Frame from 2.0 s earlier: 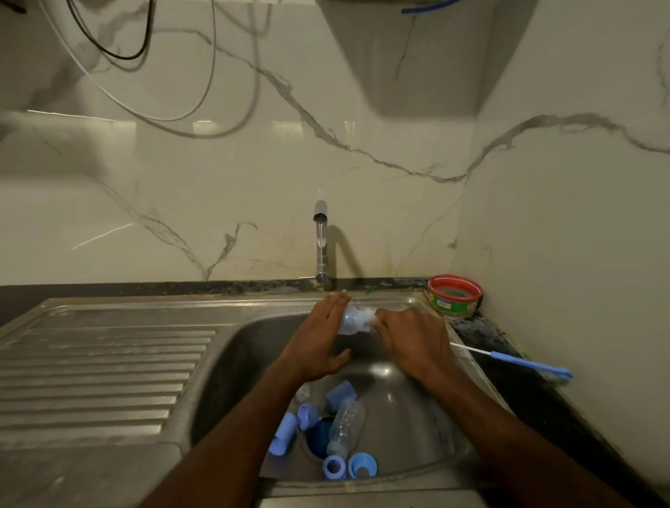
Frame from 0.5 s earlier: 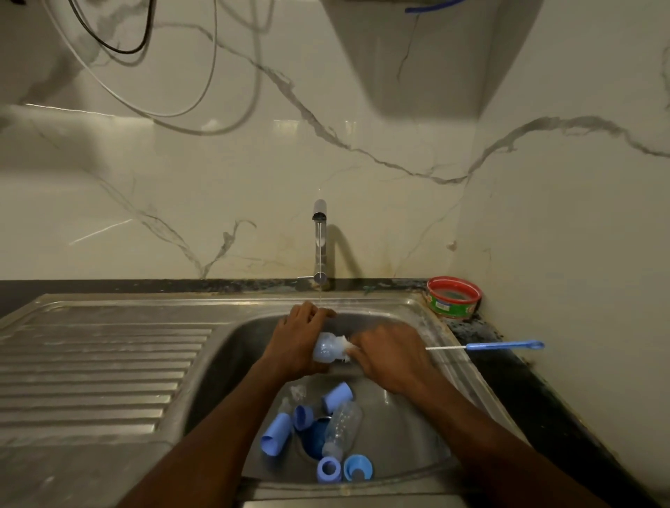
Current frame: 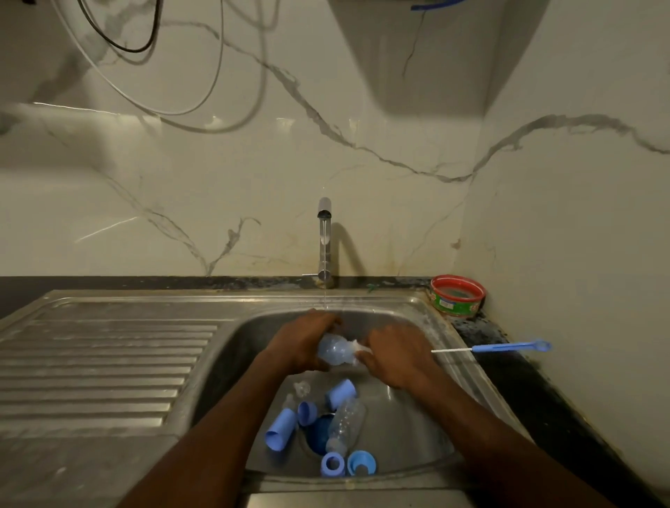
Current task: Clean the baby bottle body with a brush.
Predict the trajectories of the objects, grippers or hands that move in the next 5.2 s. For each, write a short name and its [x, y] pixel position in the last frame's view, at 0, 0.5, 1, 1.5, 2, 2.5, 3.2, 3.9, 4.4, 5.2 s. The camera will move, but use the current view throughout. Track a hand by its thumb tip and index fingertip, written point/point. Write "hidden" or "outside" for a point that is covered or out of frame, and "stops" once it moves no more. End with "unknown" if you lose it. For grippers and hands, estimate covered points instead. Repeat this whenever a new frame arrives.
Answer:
small clear baby bottle: [331, 349] [338, 345] [341, 352] [342, 351] [345, 337] [333, 338] [341, 344] [333, 338] [325, 327] [337, 341]
blue-handled bottle brush: [439, 351] [446, 354] [449, 355] [448, 354] [451, 352] [443, 350] [448, 360] [442, 356] [447, 343] [443, 337]
left hand: [336, 362]/[340, 319] [341, 359]/[347, 322] [346, 370]/[350, 332] [347, 368]/[353, 334] [348, 360]/[352, 316] [343, 363]/[343, 312] [343, 360]/[349, 321] [341, 351]/[344, 309] [330, 339]/[328, 306] [346, 351]/[349, 315]
right hand: [354, 345]/[363, 338] [364, 337]/[376, 332] [367, 339]/[378, 335] [364, 336]/[376, 331] [368, 331]/[374, 323] [358, 334]/[362, 327] [363, 335]/[374, 330] [355, 337]/[367, 334] [362, 332]/[372, 329] [365, 342]/[366, 332]

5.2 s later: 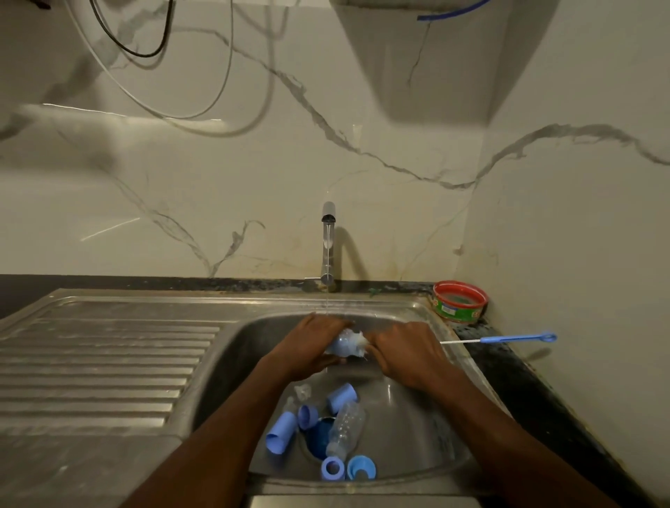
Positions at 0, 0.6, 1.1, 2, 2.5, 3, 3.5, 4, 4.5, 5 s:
blue-handled bottle brush: [445, 342] [443, 338] [445, 334] [440, 343] [449, 352] [450, 355] [444, 352] [441, 355] [446, 355] [447, 354]
left hand: [348, 355]/[351, 319] [345, 361]/[352, 328] [341, 365]/[343, 325] [343, 365]/[338, 299] [344, 360]/[346, 323] [349, 367]/[354, 324] [352, 371]/[350, 325] [345, 370]/[338, 321] [347, 370]/[345, 329] [345, 373]/[347, 319]
right hand: [366, 346]/[367, 336] [366, 350]/[364, 342] [371, 344]/[369, 342] [355, 341]/[359, 332] [368, 336]/[379, 331] [373, 330]/[378, 333] [361, 335]/[370, 338] [350, 343]/[363, 335] [357, 343]/[376, 335] [356, 343]/[376, 339]

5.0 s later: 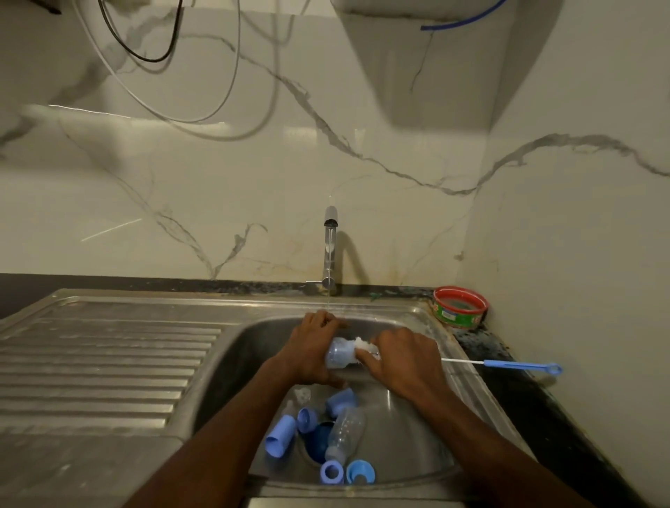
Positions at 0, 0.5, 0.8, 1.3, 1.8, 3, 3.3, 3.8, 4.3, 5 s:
small clear baby bottle: [337, 353] [339, 358] [348, 348] [349, 345] [347, 358] [337, 340] [341, 361] [336, 355] [333, 343] [341, 346]
blue-handled bottle brush: [447, 359] [446, 355] [463, 362] [464, 366] [460, 361] [447, 377] [447, 368] [438, 347] [444, 345] [446, 363]
left hand: [345, 377]/[348, 323] [349, 383]/[351, 330] [353, 362]/[358, 328] [354, 361]/[357, 323] [353, 377]/[356, 342] [347, 355]/[345, 321] [347, 385]/[351, 339] [345, 366]/[346, 340] [341, 353]/[338, 324] [351, 356]/[348, 325]
right hand: [357, 347]/[377, 344] [358, 352]/[382, 351] [376, 333]/[396, 332] [375, 332]/[396, 338] [371, 340]/[388, 339] [365, 336]/[381, 340] [361, 348]/[375, 347] [357, 359]/[367, 351] [369, 346]/[373, 344] [364, 342]/[370, 336]

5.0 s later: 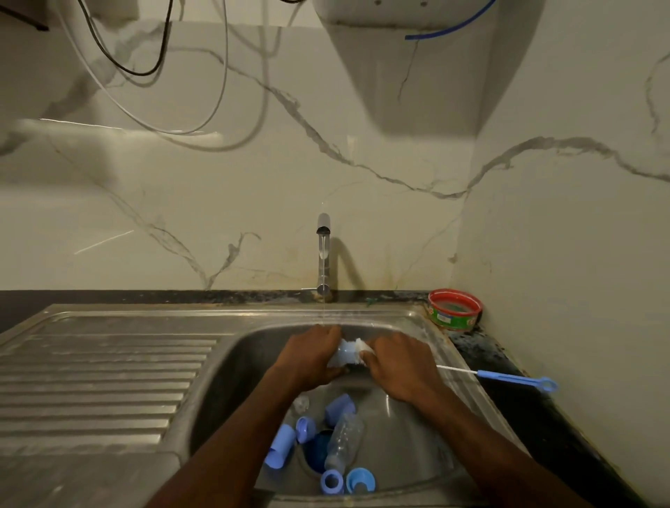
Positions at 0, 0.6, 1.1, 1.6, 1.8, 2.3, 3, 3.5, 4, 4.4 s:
small clear baby bottle: [337, 353] [337, 360] [328, 352] [343, 344] [334, 344] [335, 346] [330, 358] [341, 348] [338, 349] [293, 354]
blue-handled bottle brush: [442, 367] [441, 362] [440, 354] [449, 377] [442, 375] [439, 366] [430, 354] [446, 377] [447, 374] [472, 366]
left hand: [347, 363]/[344, 332] [344, 368]/[344, 338] [341, 364]/[336, 334] [343, 356]/[353, 324] [337, 356]/[344, 318] [334, 350]/[341, 322] [330, 364]/[331, 337] [341, 366]/[350, 328] [338, 360]/[347, 329] [290, 358]/[302, 333]
right hand: [359, 348]/[365, 342] [361, 356]/[362, 354] [362, 353]/[363, 348] [370, 340]/[383, 342] [359, 350]/[367, 353] [359, 346]/[369, 347] [350, 355]/[353, 347] [367, 342]/[380, 341] [364, 346]/[376, 347] [388, 351]/[399, 348]

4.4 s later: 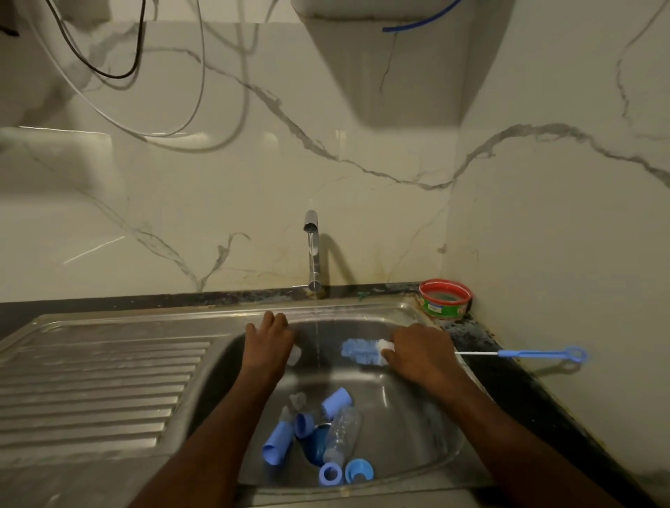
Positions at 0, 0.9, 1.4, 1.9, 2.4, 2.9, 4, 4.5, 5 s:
small clear baby bottle: [287, 352] [315, 328] [315, 327] [318, 334] [319, 335] [319, 341] [316, 345] [318, 337] [324, 351]
blue-handled bottle brush: [463, 353] [444, 364] [442, 366] [444, 368] stops
left hand: [284, 356]/[295, 331] [325, 326]/[312, 316] [313, 318]/[306, 323] [328, 338]/[312, 326] [329, 337]/[315, 327] [325, 344]/[312, 333] [320, 346]/[311, 339] [323, 338]/[314, 325] [327, 362]/[322, 315]
right hand: [380, 343]/[391, 340] [366, 360]/[376, 348] [362, 363]/[372, 354] [362, 366]/[373, 357] [368, 374]/[374, 362] [374, 388]/[379, 382] [379, 392]/[388, 394] stops

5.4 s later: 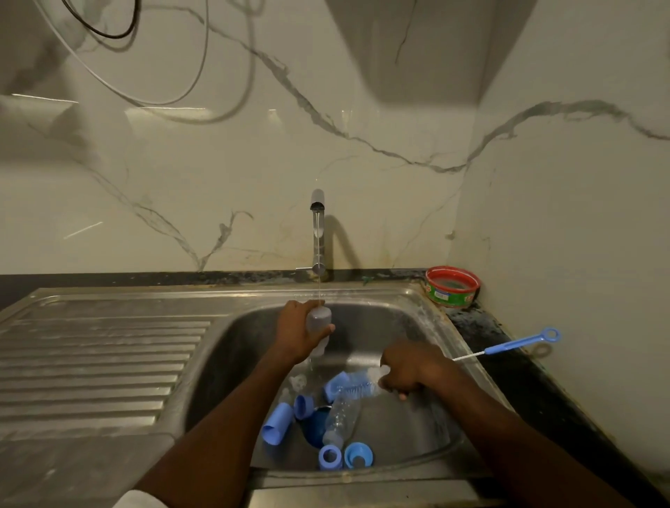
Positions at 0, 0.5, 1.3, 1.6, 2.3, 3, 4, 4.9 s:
small clear baby bottle: [318, 328] [314, 312] [326, 325] [320, 316] [320, 303] [322, 314] [319, 300] [319, 307]
left hand: [331, 326]/[319, 299] [312, 297]/[295, 290] [330, 336]/[317, 316] [325, 333]/[310, 310] [327, 320]/[311, 302] [329, 326]/[314, 307] [324, 316]/[306, 299] [326, 320]/[309, 303]

